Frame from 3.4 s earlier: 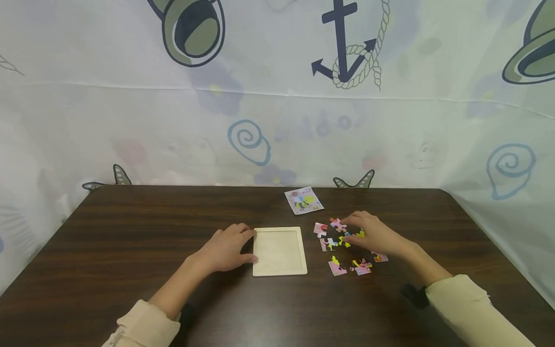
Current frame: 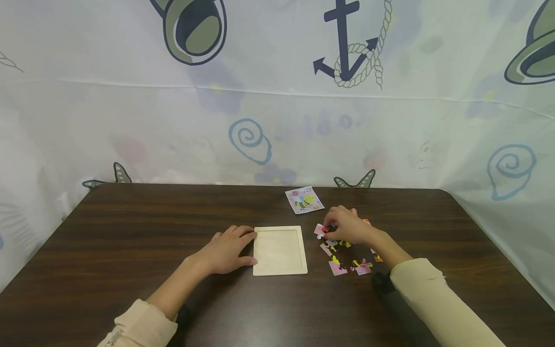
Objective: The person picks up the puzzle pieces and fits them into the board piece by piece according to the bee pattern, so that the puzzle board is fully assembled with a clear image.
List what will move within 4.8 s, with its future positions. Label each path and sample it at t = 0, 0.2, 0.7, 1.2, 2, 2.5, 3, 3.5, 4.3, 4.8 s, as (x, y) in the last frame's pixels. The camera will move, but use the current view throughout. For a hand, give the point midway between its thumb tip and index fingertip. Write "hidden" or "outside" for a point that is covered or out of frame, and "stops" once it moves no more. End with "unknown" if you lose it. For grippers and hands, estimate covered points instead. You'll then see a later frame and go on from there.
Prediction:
pink corner puzzle piece with red flower: (322, 230) (322, 230) (307, 228) (277, 234) (267, 238) stops
right hand: (317, 234) (317, 233) (304, 230) (275, 235) (263, 238) (261, 238) (262, 237) (262, 239) (268, 230) (297, 219)

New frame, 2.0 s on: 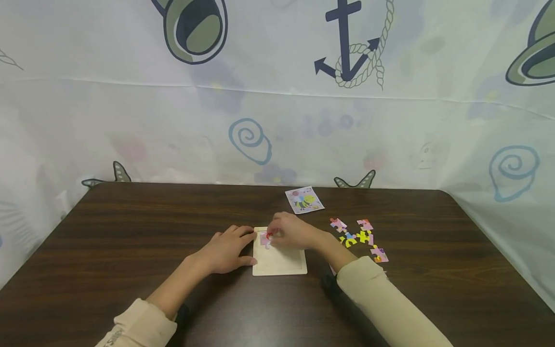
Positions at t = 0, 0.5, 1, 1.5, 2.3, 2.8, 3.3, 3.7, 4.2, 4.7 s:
right hand: (263, 239) (260, 238) (261, 238) (262, 239) (268, 230) (297, 220) (332, 221) (333, 227) stops

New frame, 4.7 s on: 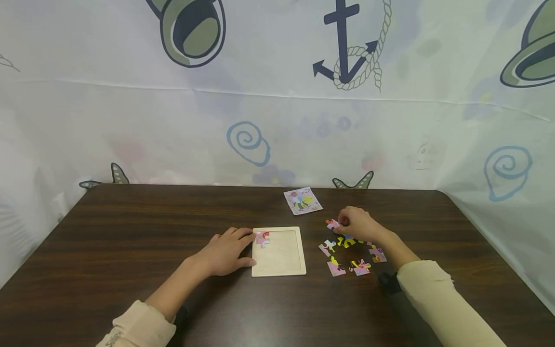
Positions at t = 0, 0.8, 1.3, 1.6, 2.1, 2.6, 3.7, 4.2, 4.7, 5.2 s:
pink edge puzzle piece with red tab: (335, 225) (332, 224) (321, 223) (309, 226) (284, 234) (276, 235) stops
right hand: (330, 228) (329, 227) (317, 226) (306, 229) (281, 236) (271, 238) stops

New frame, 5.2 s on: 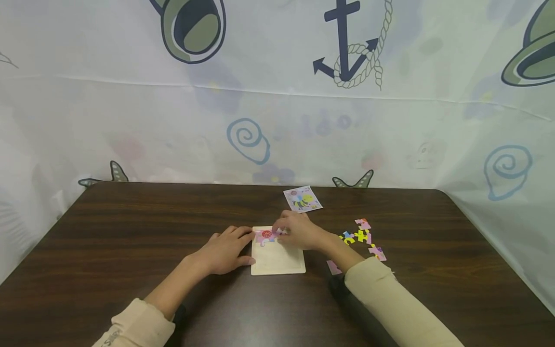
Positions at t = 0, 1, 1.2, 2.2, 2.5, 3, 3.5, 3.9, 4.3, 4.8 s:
right hand: (268, 237) (270, 235) (275, 233) (348, 217) (357, 221) stops

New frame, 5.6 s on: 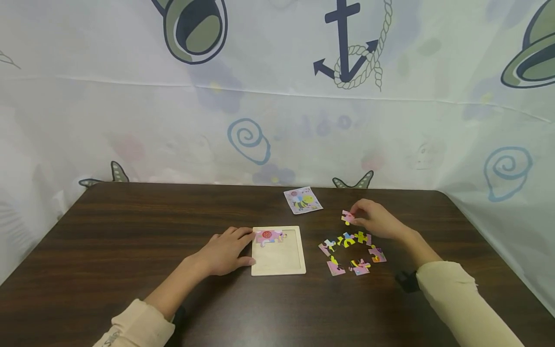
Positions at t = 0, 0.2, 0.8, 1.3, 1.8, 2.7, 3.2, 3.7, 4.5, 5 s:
pink corner puzzle piece with yellow tab: (349, 217) (337, 217) (298, 232) (290, 236) stops
right hand: (344, 218) (333, 218) (294, 235) (286, 238) (285, 238) (282, 238) (282, 237) (283, 237) (311, 234) (321, 245)

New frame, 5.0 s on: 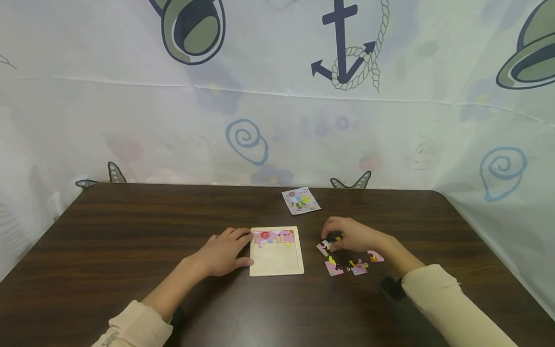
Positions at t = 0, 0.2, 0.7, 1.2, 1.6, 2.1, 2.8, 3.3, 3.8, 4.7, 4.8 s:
pink edge puzzle piece with pale blue wing: (324, 247) (325, 247) (324, 246) (324, 246) (324, 245) (324, 243) (323, 242) (314, 238) (289, 238) (264, 243) (264, 244)
right hand: (319, 245) (321, 247) (320, 246) (320, 246) (320, 246) (319, 244) (318, 242) (310, 238) (286, 239) (259, 246) (259, 247)

